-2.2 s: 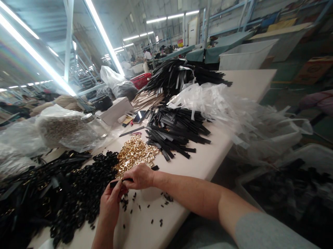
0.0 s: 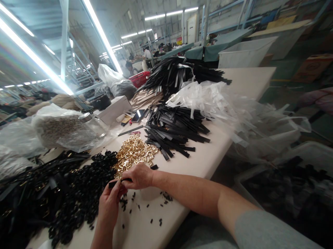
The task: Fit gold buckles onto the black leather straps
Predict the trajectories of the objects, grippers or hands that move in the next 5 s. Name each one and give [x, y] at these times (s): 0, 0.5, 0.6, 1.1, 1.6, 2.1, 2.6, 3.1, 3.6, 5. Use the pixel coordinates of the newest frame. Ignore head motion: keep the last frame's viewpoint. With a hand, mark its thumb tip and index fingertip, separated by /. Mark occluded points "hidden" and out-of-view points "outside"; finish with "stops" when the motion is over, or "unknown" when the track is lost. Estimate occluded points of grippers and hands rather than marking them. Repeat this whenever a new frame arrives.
right hand: [123, 183]/[127, 182] [123, 183]/[127, 182] [123, 183]/[127, 182] [123, 183]/[127, 182] [124, 182]/[127, 182] [124, 182]/[127, 181] [123, 182]/[126, 181] [119, 186]/[119, 179] [121, 182]/[122, 179] [119, 185]/[123, 180]

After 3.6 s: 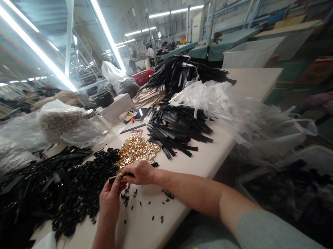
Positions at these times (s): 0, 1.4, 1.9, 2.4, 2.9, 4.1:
right hand: [123, 178]/[124, 175] [122, 181]/[125, 177] stops

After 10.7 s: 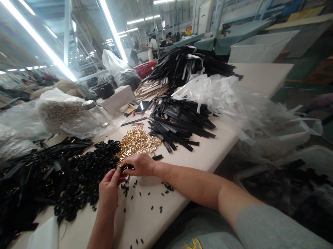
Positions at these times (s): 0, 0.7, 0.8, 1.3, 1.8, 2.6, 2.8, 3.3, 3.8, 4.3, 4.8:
black leather strap: [129, 167] [126, 168] [126, 167] [127, 166] [129, 167] [130, 167] [130, 166] [133, 156] [133, 156] [132, 160] [130, 156]
gold buckle: [120, 168] [118, 169] [118, 168] [123, 167] [124, 167] [125, 168] [124, 168] [127, 157] [127, 157] [126, 161] [124, 155]
left hand: [122, 169]/[121, 171] [120, 170]/[119, 170] [120, 170]/[120, 170] [123, 171]/[121, 164] [125, 171]/[125, 167] [125, 171]/[125, 170] [125, 171]/[125, 168] [110, 169]/[111, 164] [114, 172]/[113, 170] [122, 173]/[122, 172] [113, 177]/[113, 175]
right hand: [122, 173]/[123, 166] [121, 175]/[122, 166] [121, 173]/[122, 166] [124, 169]/[125, 167] [125, 171]/[127, 166] [125, 169]/[130, 168] [125, 168]/[130, 167] [129, 157]/[134, 158] [130, 157]/[134, 158] [127, 163]/[130, 162] [126, 155]/[129, 156]

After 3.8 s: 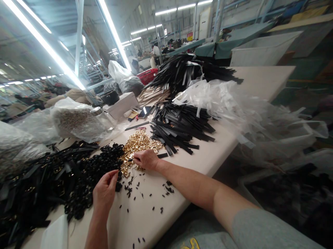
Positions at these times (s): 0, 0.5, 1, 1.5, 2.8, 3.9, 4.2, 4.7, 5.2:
black leather strap: [136, 159] [135, 163] [133, 159] [137, 159] [133, 168] stops
gold buckle: [131, 160] [129, 164] [128, 158] [130, 161] [126, 170] stops
small black keeper loop: hidden hidden [116, 178] [116, 172] [121, 173] stops
left hand: [118, 175]/[118, 172] [126, 175]/[125, 175] [118, 179]/[117, 177] [114, 172]/[113, 173] [119, 172]/[119, 170] [118, 172]/[115, 170] [120, 172]/[116, 170] [120, 172]/[118, 173] [120, 172]/[118, 175]
right hand: [133, 160]/[136, 161] [130, 165]/[133, 165] [129, 158]/[132, 159] [129, 164]/[131, 165] [128, 170]/[130, 170] stops

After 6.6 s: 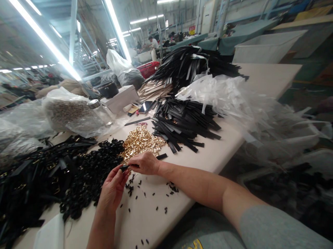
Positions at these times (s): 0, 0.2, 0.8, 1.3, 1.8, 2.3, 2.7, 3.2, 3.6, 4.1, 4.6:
gold buckle: [128, 167] [128, 167] [129, 166] [128, 165] [128, 168] [126, 170] [126, 174] [126, 172] [126, 169] stops
small black keeper loop: [124, 168] [125, 168] [126, 167] [124, 167] [125, 169] [124, 173] [123, 176] [123, 174] [123, 171] stops
left hand: [124, 170]/[121, 166] [124, 171]/[122, 167] [127, 171]/[125, 170] [124, 169]/[120, 170] [124, 171]/[122, 166] [125, 173]/[121, 169] [122, 176]/[122, 173] [121, 175]/[121, 173] [122, 171]/[120, 169] stops
right hand: [129, 167]/[130, 167] [129, 166]/[129, 166] [129, 166]/[132, 167] [128, 166]/[130, 165] [128, 170]/[129, 168] [127, 172]/[127, 171] [126, 175]/[126, 172] [126, 173]/[127, 170] stops

